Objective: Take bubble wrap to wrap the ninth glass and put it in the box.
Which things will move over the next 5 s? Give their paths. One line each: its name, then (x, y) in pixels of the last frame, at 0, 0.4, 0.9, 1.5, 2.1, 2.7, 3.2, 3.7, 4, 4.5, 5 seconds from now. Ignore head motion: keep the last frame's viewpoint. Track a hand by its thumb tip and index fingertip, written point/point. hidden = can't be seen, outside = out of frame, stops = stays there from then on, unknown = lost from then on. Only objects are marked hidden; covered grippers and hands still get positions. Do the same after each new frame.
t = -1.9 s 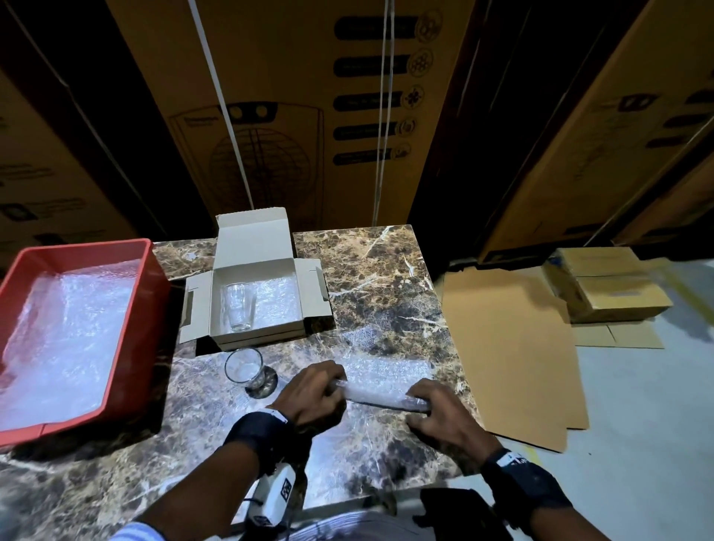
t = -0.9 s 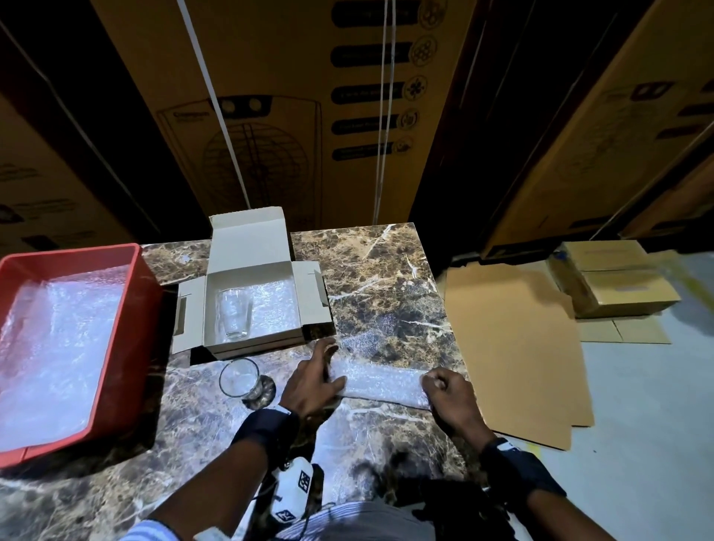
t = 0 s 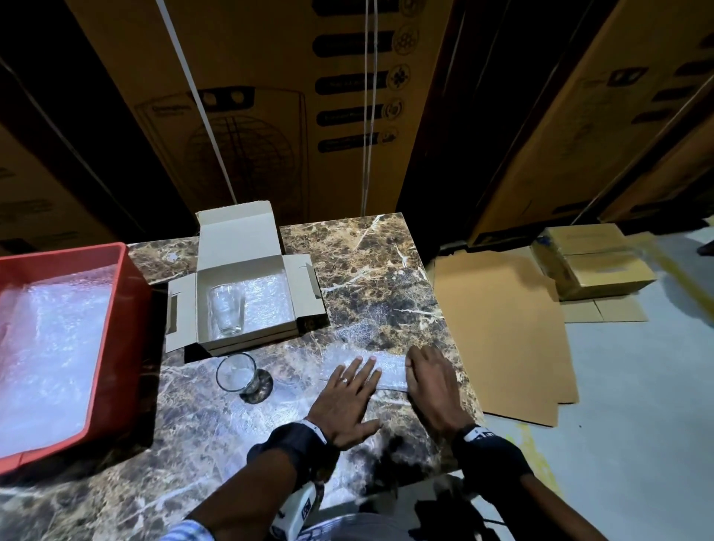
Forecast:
bubble wrap sheet: (385, 371) (379, 366) (373, 371) (377, 369) (374, 366) (372, 362) (381, 363) (379, 364) (372, 362) (373, 349) (379, 364)
left hand: (381, 421)/(380, 366) (382, 425)/(379, 367) (356, 418)/(341, 358) (356, 399)/(365, 373) (348, 370)/(348, 370) (341, 357)/(335, 332) (371, 370)/(377, 345) (376, 398)/(371, 356) (355, 393)/(353, 353) (371, 393)/(370, 355) (391, 406)/(392, 396)
right hand: (413, 368)/(410, 367) (374, 399)/(374, 359) (388, 406)/(405, 361) (382, 397)/(382, 378) (397, 376)/(400, 382) (402, 360)/(408, 370) (396, 371)/(388, 354) (403, 392)/(390, 369) (409, 386)/(402, 370) (415, 397)/(411, 390) (400, 408)/(404, 407)

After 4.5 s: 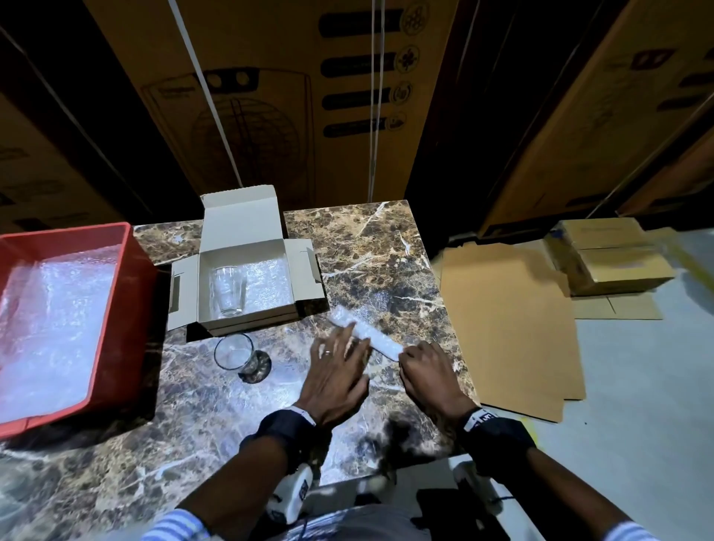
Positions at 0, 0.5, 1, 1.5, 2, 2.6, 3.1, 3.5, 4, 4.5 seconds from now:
bubble wrap sheet: (370, 335) (375, 350) (375, 353) (374, 347) (371, 348) (372, 347) (374, 348) (375, 350) (376, 364) (376, 356)
left hand: (366, 378)/(367, 340) (386, 391)/(388, 382) (379, 366)/(372, 354) (380, 355)/(369, 337) (369, 360)/(368, 341) (370, 336)/(365, 338) (373, 329)/(360, 333) (365, 353)/(372, 340) (378, 379)/(375, 353) (368, 354)/(351, 329)
right hand: (411, 384)/(408, 377) (394, 393)/(399, 392) (382, 372)/(377, 368) (376, 350)/(383, 367) (371, 350)/(386, 354) (380, 371)/(374, 358) (379, 373)/(371, 358) (386, 367)/(373, 358) (381, 377)/(375, 371) (380, 358)/(376, 351)

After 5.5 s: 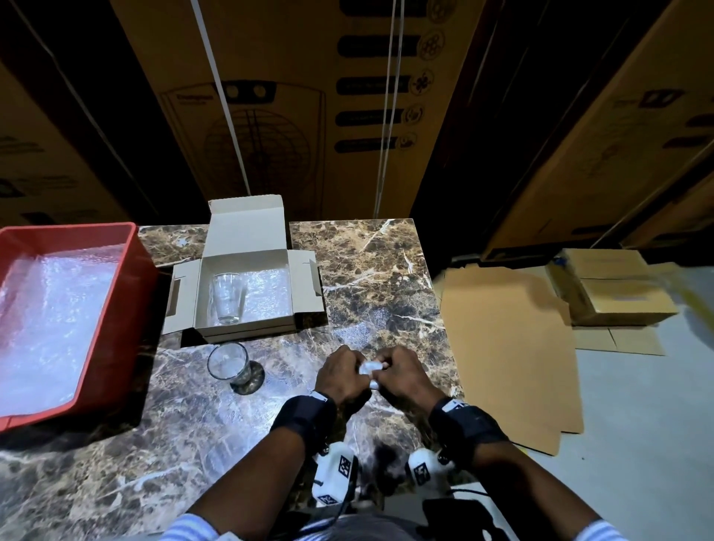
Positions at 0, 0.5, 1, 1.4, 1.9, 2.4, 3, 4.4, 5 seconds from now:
bubble wrap sheet: (371, 369) (356, 360) (295, 335) (232, 328) (219, 331) (216, 356) (212, 367) (223, 368) (233, 366)
left hand: (373, 377)/(363, 371) (348, 371)/(352, 357) (292, 340)/(273, 312) (232, 334)/(210, 298) (219, 326)/(200, 296) (233, 388)/(233, 335) (233, 393)/(227, 349) (223, 388)/(223, 358) (229, 383)/(222, 350)
right hand: (377, 376)/(376, 373) (357, 355)/(359, 356) (302, 315)/(297, 306) (231, 348)/(231, 308) (208, 349)/(216, 323) (221, 374)/(208, 342) (224, 381)/(226, 361) (234, 368)/(219, 347) (235, 364)/(239, 353)

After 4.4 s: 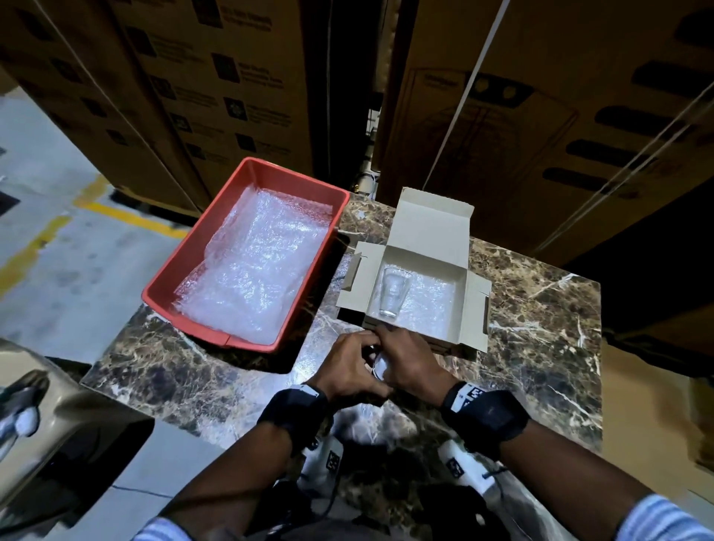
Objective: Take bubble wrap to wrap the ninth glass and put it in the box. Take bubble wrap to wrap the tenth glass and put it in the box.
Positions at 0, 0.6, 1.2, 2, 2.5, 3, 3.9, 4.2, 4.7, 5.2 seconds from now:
bubble wrap sheet: hidden hidden hidden hidden (240, 259) (240, 259) (243, 256) (228, 245) (325, 235) (481, 362)
left hand: (388, 393)/(393, 362) (398, 393)/(399, 356) (387, 394)/(392, 358) (387, 389)/(391, 355) (395, 399)/(392, 326) (307, 277)/(314, 261) (255, 268)/(249, 269) (254, 205)/(254, 210) (266, 170)/(322, 229) (440, 336)/(439, 319)
right hand: (388, 368)/(379, 340) (391, 365)/(396, 356) (390, 362)/(396, 342) (381, 412)/(381, 379) (413, 373)/(396, 352) (343, 292)/(326, 281) (284, 278)/(264, 253) (269, 255)/(270, 254) (393, 223)/(383, 230) (532, 336)/(551, 326)

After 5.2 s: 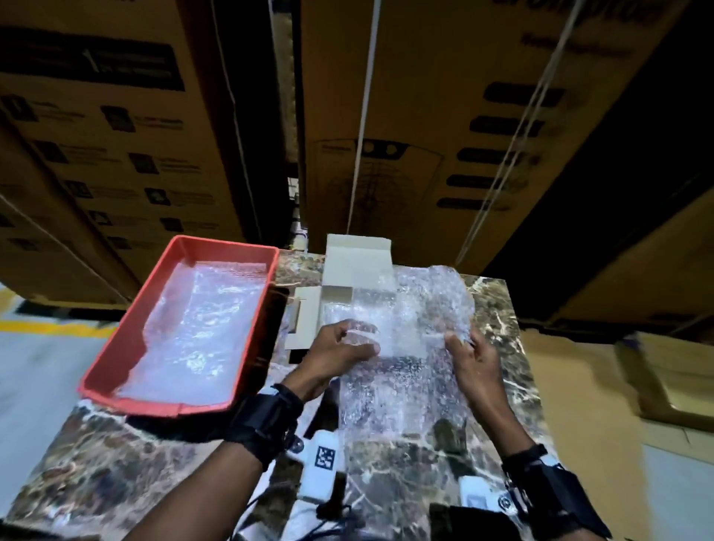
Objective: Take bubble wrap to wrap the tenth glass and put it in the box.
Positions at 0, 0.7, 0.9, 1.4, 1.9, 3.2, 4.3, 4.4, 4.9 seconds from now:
bubble wrap sheet: (404, 351) (478, 452) (481, 465) (484, 463) (503, 456) (491, 402) stops
left hand: (378, 348)/(374, 335) (412, 427)/(429, 427) (410, 443)/(418, 435) (419, 527)/(420, 496) (442, 446)/(441, 450) (427, 409)/(427, 378) (446, 419)/(441, 380) (446, 423)/(435, 377) (452, 424)/(439, 372)
right hand: (447, 327)/(463, 318) (502, 446)/(518, 427) (510, 464)/(522, 436) (502, 495)/(495, 489) (500, 538)/(489, 474) (516, 394)/(516, 398) (467, 419)/(471, 389) (473, 422)/(483, 388) (479, 428)/(486, 403)

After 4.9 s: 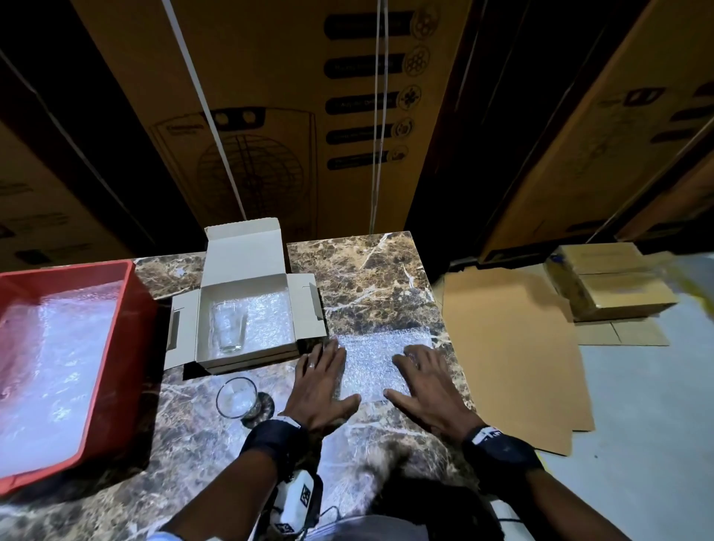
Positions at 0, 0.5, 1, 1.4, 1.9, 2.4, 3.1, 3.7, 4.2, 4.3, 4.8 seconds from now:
bubble wrap sheet: (379, 364) (382, 371) (392, 416) (392, 410) (393, 397) stops
left hand: (360, 395)/(344, 345) (360, 425)/(364, 391) (349, 434)/(352, 437) (341, 431)/(346, 429) (337, 396)/(339, 372) (342, 391)/(345, 367) (354, 418)/(366, 400) (340, 416)/(350, 386) (338, 411)/(350, 395) (346, 415)/(357, 394) (362, 420)/(362, 413)
right hand: (387, 391)/(395, 363) (395, 398)/(399, 406) (406, 465)/(413, 443) (449, 424)/(444, 423) (450, 396)/(448, 385) (445, 391)/(447, 375) (384, 421)/(378, 387) (405, 430)/(413, 386) (418, 429)/(425, 384) (418, 429)/(421, 388) (417, 413)/(416, 413)

